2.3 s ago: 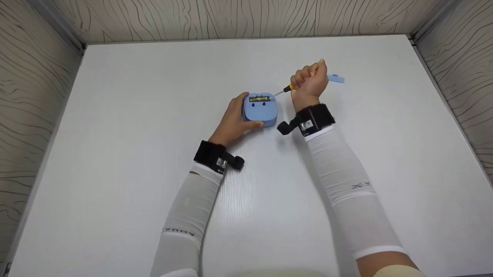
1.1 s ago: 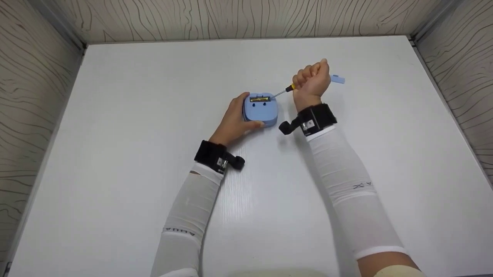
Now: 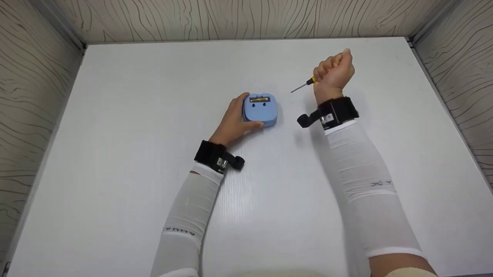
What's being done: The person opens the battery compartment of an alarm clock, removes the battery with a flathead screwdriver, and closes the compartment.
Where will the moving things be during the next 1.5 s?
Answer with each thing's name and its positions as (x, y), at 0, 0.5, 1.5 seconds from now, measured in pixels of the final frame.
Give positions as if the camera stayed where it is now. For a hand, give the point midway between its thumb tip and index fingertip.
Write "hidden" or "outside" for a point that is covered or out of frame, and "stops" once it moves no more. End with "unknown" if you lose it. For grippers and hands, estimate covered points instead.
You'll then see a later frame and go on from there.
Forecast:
yellow-handled screwdriver: (313, 80) (329, 80) (354, 87)
right hand: (346, 66) (361, 66) (379, 65)

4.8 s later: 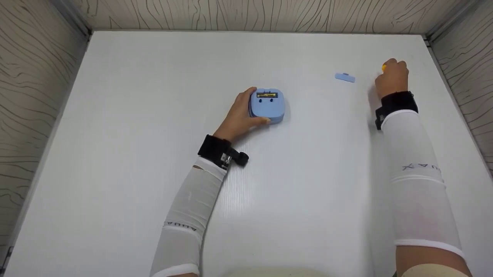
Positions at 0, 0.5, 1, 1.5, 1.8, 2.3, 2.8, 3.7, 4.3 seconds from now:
yellow-handled screwdriver: (384, 68) (380, 71) (378, 72) (376, 73) (375, 75) (375, 75) (375, 75) (378, 78) hidden
right hand: (391, 76) (388, 76) (389, 76) (386, 77) (386, 78) (385, 80) (386, 80) (390, 67) (366, 58)

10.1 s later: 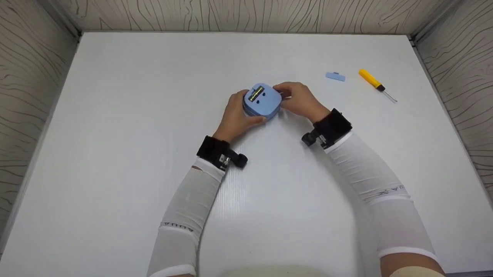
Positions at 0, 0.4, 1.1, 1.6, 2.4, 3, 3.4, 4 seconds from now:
right hand: (283, 103) (279, 96) (270, 101) (270, 101) (262, 98) (259, 97) (256, 99) (254, 101)

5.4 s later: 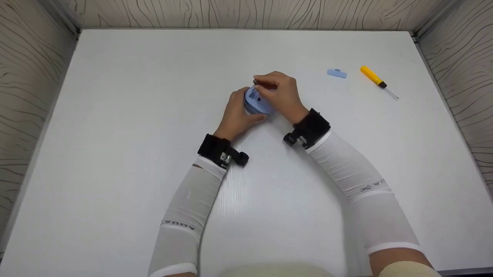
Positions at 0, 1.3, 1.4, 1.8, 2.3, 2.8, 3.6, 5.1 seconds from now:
black and gold battery: (260, 82) (296, 78) (300, 79) (313, 79) (327, 81) (337, 83) (356, 84) (362, 87)
right hand: (261, 89) (300, 84) (303, 85) (316, 86) (331, 89) (341, 91) (361, 90) (369, 91)

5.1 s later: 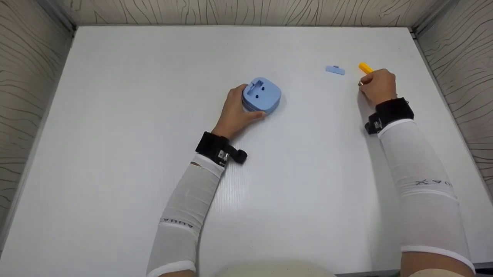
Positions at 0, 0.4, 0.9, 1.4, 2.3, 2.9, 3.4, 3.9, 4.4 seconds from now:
right hand: (367, 88) (366, 88) (367, 89) (367, 90) (353, 78) (322, 76) (298, 79) (284, 86) (276, 97)

